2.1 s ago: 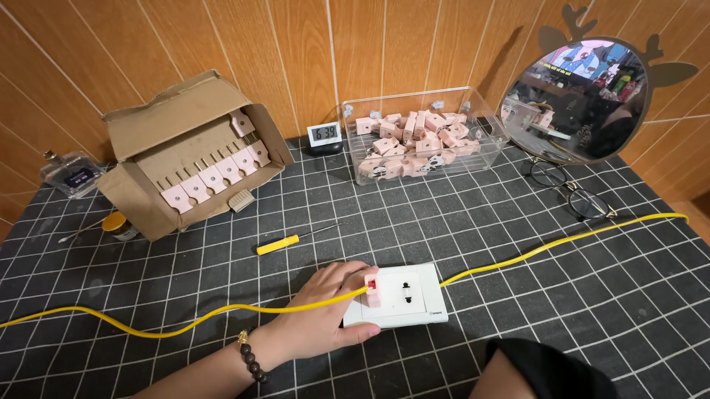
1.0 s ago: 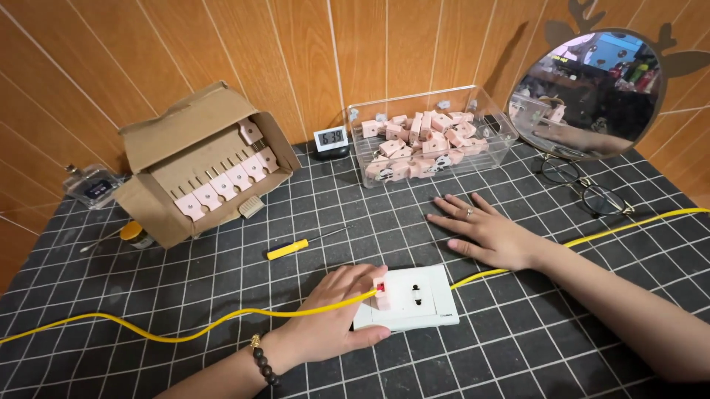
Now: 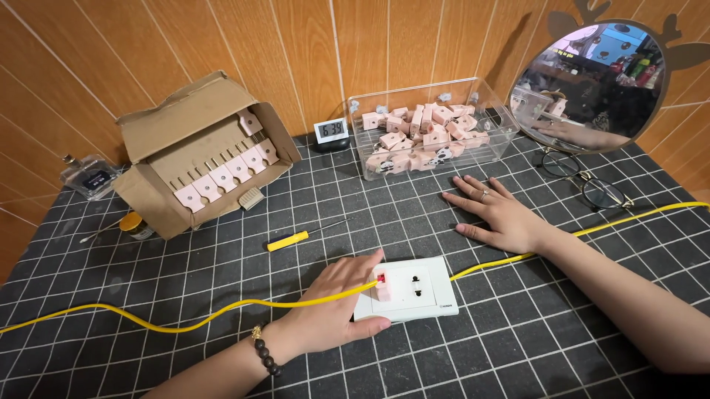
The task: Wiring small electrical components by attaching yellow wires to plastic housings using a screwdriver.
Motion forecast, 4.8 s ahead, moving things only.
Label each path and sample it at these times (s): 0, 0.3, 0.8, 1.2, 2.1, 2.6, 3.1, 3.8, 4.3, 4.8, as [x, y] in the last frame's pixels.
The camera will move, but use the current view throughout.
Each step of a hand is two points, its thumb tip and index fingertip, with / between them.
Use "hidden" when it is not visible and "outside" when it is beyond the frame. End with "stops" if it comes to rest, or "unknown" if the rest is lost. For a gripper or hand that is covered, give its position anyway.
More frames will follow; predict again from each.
right hand: [458, 228]/[442, 194] [459, 228]/[442, 194] [457, 229]/[443, 196] [446, 239]/[431, 224] [470, 211]/[464, 203] [470, 211]/[462, 202] [470, 210]/[462, 200] [500, 199]/[475, 193] stops

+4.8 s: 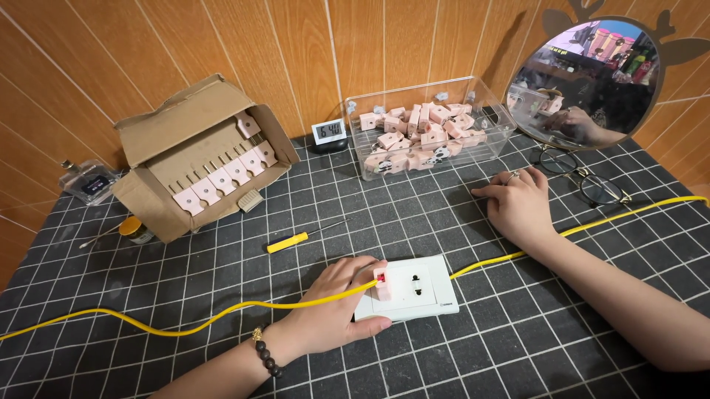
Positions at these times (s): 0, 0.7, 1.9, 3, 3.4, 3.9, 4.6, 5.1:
right hand: [496, 196]/[474, 194] [495, 197]/[475, 194] [452, 226]/[429, 202] [468, 199]/[462, 194] stops

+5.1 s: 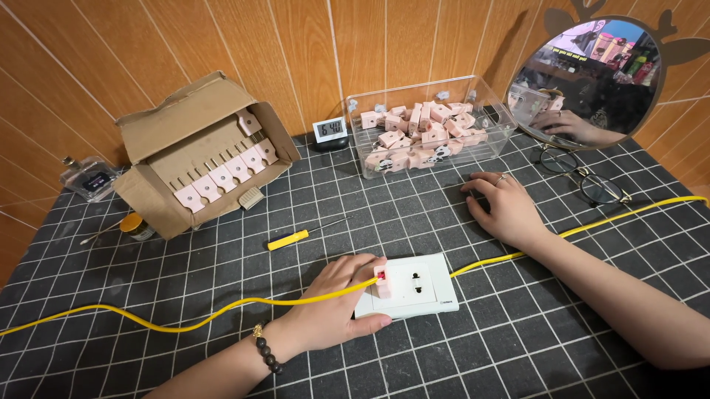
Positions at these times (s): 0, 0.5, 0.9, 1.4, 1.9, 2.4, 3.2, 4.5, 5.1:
left hand: [386, 321]/[385, 262] [386, 321]/[386, 263] [386, 321]/[377, 248] [386, 321]/[385, 261] [387, 320]/[383, 257] [387, 321]/[385, 259] [388, 321]/[383, 256] [386, 320]/[385, 262] [385, 321]/[385, 263]
right hand: [470, 201]/[465, 189] [452, 221]/[435, 203] [451, 223]/[435, 203] [451, 223]/[434, 203] [450, 224]/[434, 203] [451, 224]/[434, 203] [466, 195]/[466, 196] [465, 196]/[465, 196] [475, 202]/[463, 196]

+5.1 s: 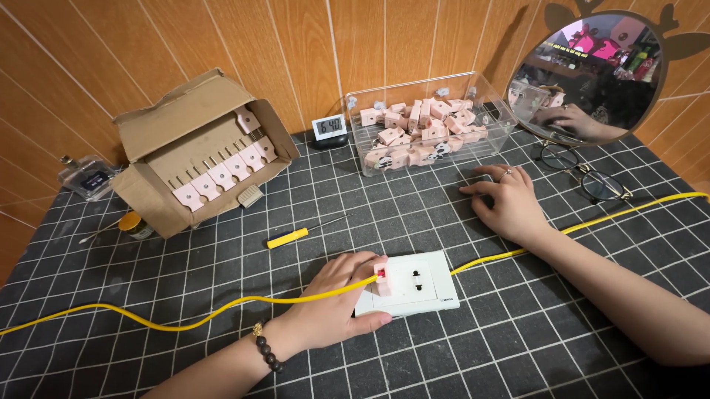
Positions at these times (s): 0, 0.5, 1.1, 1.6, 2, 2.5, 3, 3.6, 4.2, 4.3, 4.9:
right hand: [476, 199]/[463, 193] [487, 194]/[483, 186] [492, 194]/[476, 187] [493, 195]/[485, 176] [491, 195]/[482, 179] [477, 199]/[469, 180] [448, 232]/[433, 214] [459, 210]/[463, 207] [431, 324]/[405, 249] stops

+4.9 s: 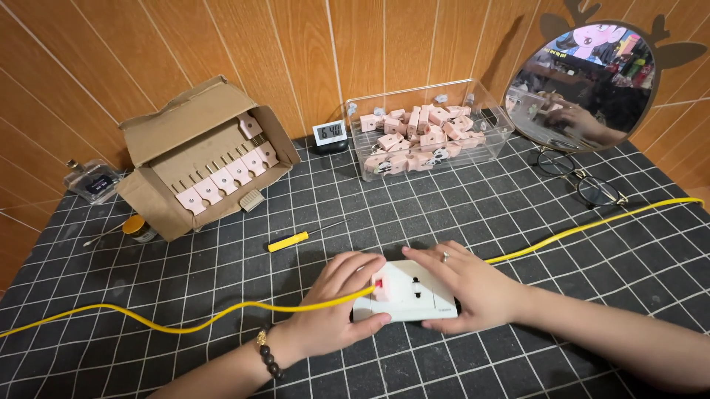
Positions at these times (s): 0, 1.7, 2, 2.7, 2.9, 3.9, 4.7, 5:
white power socket with yellow cord: [406, 292] [588, 233] stops
pink plug with yellow wire: [379, 286] [367, 259] [366, 256] [385, 259] [394, 252] [406, 237] stops
yellow-handled screwdriver: [303, 236] [303, 236] [303, 236] [303, 236] [303, 236] [352, 255] [349, 251] [346, 250]
left hand: [388, 316]/[384, 263] [356, 264]/[364, 247] [338, 248]/[362, 246] [367, 281]/[371, 275] [388, 314]/[400, 317] [340, 263]/[351, 246] [342, 258]/[350, 247] [335, 248]/[343, 245]

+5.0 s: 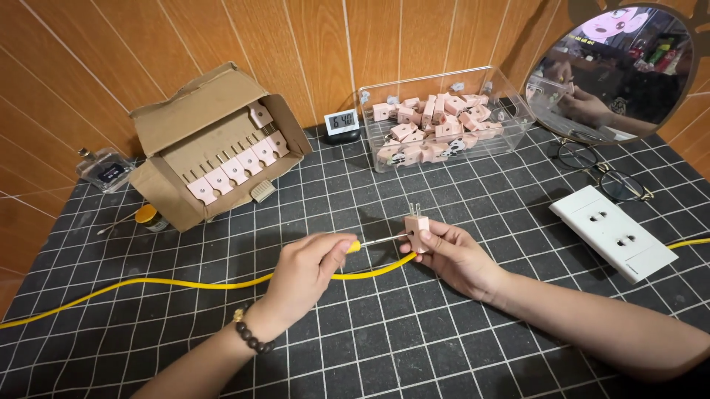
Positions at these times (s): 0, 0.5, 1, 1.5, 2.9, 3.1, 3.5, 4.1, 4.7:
pink plug with yellow wire: [418, 233] [417, 235] [422, 233] [421, 237] [418, 239] [419, 237] [421, 237] [432, 238] [433, 225]
yellow-handled screwdriver: [358, 246] [354, 247] [358, 243] [356, 249] [356, 251] [357, 246] [359, 249] [374, 288] [375, 297]
left hand: [348, 244]/[355, 241] [350, 249]/[354, 235] [350, 251]/[358, 235] [343, 246]/[354, 243] [344, 246]/[354, 243] [353, 253]/[358, 239] [353, 255]/[359, 242] [370, 294]/[364, 275] [366, 293]/[365, 281]
right hand: [421, 233]/[404, 219] [418, 235]/[404, 221] [423, 233]/[410, 225] [420, 235]/[409, 224] [413, 237]/[406, 226] [413, 235]/[405, 227] [415, 232]/[407, 230] [417, 228]/[413, 228] [433, 213]/[429, 208]

